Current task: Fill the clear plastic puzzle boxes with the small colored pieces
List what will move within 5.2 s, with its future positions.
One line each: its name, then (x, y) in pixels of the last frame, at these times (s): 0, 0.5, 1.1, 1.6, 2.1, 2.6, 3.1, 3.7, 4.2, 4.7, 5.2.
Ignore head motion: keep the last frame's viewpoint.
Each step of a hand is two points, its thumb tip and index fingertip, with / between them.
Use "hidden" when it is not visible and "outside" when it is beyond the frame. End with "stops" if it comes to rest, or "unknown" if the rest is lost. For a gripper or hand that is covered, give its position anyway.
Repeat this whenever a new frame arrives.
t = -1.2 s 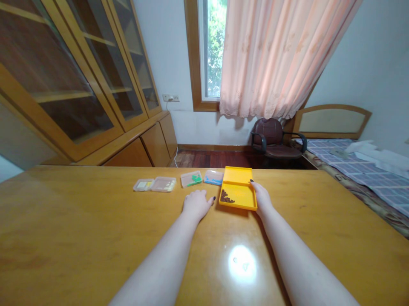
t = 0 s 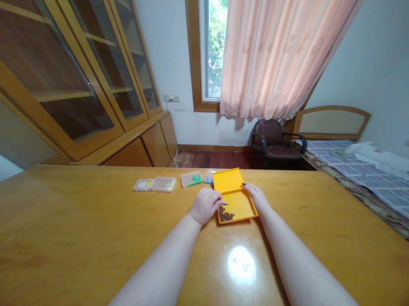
yellow hinged plastic box: (235, 197) (239, 189) (239, 189) (238, 189) (239, 189) (239, 189) (239, 190) (234, 197) (239, 188) stops
left hand: (224, 201)/(220, 201) (215, 199)/(209, 199) (213, 197)/(210, 196) (213, 199)/(209, 196) (211, 196)/(208, 196) (211, 197)/(209, 197) (211, 197)/(208, 196) (219, 194)/(219, 193) (212, 202)/(205, 198) (214, 200)/(210, 200) (217, 203)/(214, 199)
right hand: (243, 186)/(241, 186) (250, 183)/(247, 183) (250, 183)/(247, 182) (250, 183)/(247, 182) (249, 183)/(247, 182) (250, 183)/(246, 182) (249, 184)/(246, 182) (244, 186)/(242, 186) (250, 184)/(248, 182) stops

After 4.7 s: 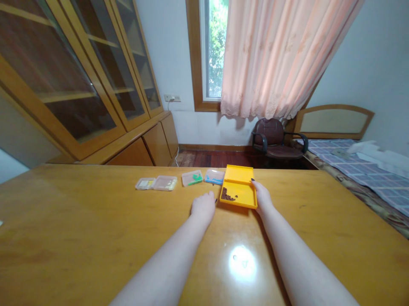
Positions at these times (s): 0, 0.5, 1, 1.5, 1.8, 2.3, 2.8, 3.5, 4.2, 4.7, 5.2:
left hand: (214, 199)/(211, 198) (217, 201)/(214, 198) (216, 199)/(214, 198) (215, 194)/(215, 195) (215, 190)/(216, 189) (222, 197)/(223, 194) (222, 195)/(225, 185) (213, 199)/(210, 199) (219, 194)/(220, 183) (215, 195)/(214, 185) (212, 195)/(211, 194)

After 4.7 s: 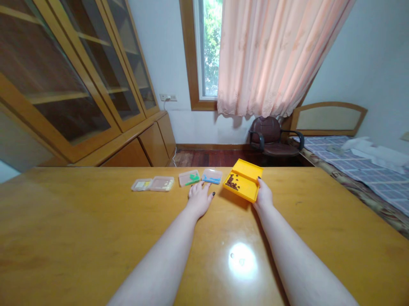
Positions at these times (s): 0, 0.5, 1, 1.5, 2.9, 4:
left hand: (213, 194)/(211, 185) (210, 194)/(209, 194) (210, 194)/(209, 193) (208, 191)/(208, 189) (212, 188)/(214, 188) (227, 208)/(217, 176)

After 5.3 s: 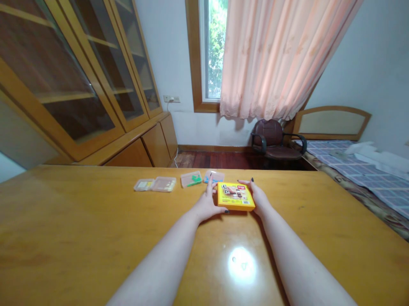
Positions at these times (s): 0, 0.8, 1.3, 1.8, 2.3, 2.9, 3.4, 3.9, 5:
yellow hinged plastic box: (235, 196) (229, 201) (226, 203) (207, 225) stops
clear box with blue pieces: (215, 178) (215, 178) (215, 178) (215, 178) (212, 178) (225, 199) (212, 206) (211, 204) (211, 214)
clear box with green pieces: (191, 179) (191, 179) (191, 179) (191, 179) (191, 179) (191, 179) (191, 179) (190, 180) (192, 194)
left hand: (227, 211)/(211, 176) (222, 199)/(223, 187) (226, 204)/(226, 190) (213, 203)/(215, 190) (204, 212)/(206, 197) (204, 209)/(201, 192) (209, 214)/(207, 196) (200, 193)/(199, 181) (192, 197)/(188, 188)
right hand: (248, 180)/(239, 182) (232, 201)/(230, 184) (229, 199)/(227, 188) (237, 190)/(234, 183) (215, 184)/(213, 173) (230, 206)/(228, 190) (219, 217)/(217, 198) (219, 220)/(219, 200) (225, 212)/(227, 198)

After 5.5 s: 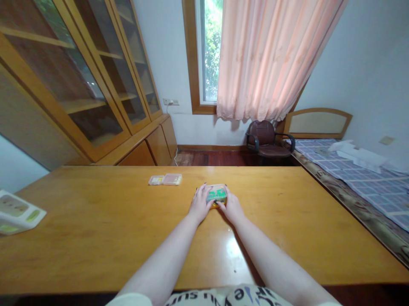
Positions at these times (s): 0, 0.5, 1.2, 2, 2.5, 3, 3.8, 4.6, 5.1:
clear box with pale yellow pieces: (172, 179) (172, 179) (170, 179) (189, 192) (211, 186) stops
left hand: (213, 201)/(212, 188) (207, 202)/(201, 184) (190, 186)/(184, 175) (187, 197)/(187, 185) (212, 193)/(210, 177) (205, 199)/(199, 181) (203, 197)/(200, 183) (200, 195)/(198, 190) (202, 197)/(201, 188)
right hand: (219, 202)/(225, 186) (219, 202)/(222, 187) (222, 197)/(225, 185) (219, 203)/(218, 191) (221, 202)/(223, 188) (219, 202)/(223, 187) (220, 203)/(221, 188) (223, 200)/(220, 195) (221, 201)/(220, 190)

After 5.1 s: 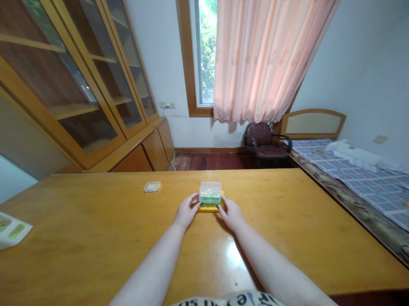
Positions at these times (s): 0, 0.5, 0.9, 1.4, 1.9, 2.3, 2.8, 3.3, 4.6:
yellow hinged plastic box: (210, 207) (210, 207) (210, 207) (210, 207) (210, 207) (210, 207) (210, 207) (210, 207) (217, 219)
clear box with blue pieces: (210, 201) (210, 202) (210, 203) (210, 203) (210, 203) (210, 203) (210, 203) (210, 203) (218, 214)
clear box with green pieces: (210, 197) (210, 199) (210, 200) (210, 200) (210, 200) (210, 200) (210, 200) (210, 200) (218, 211)
clear box with pale yellow pieces: (210, 190) (210, 191) (211, 193) (211, 193) (211, 193) (211, 193) (211, 193) (211, 193) (218, 206)
small clear box with yellow label: (152, 186) (152, 186) (152, 186) (156, 189) (174, 202) (209, 183) (211, 187) (210, 187) (219, 200)
left hand: (200, 203)/(199, 194) (200, 202)/(199, 189) (188, 195)/(187, 187) (160, 193)/(155, 185) (174, 206)/(173, 197) (211, 191)/(211, 179) (203, 198)/(206, 185) (196, 220)/(197, 204) (198, 220)/(200, 209)
right hand: (220, 207)/(219, 195) (218, 210)/(222, 192) (221, 207)/(224, 191) (226, 200)/(231, 189) (227, 200)/(230, 189) (226, 200)/(229, 191) (223, 202)/(224, 193) (216, 213)/(220, 196) (218, 232)/(233, 210)

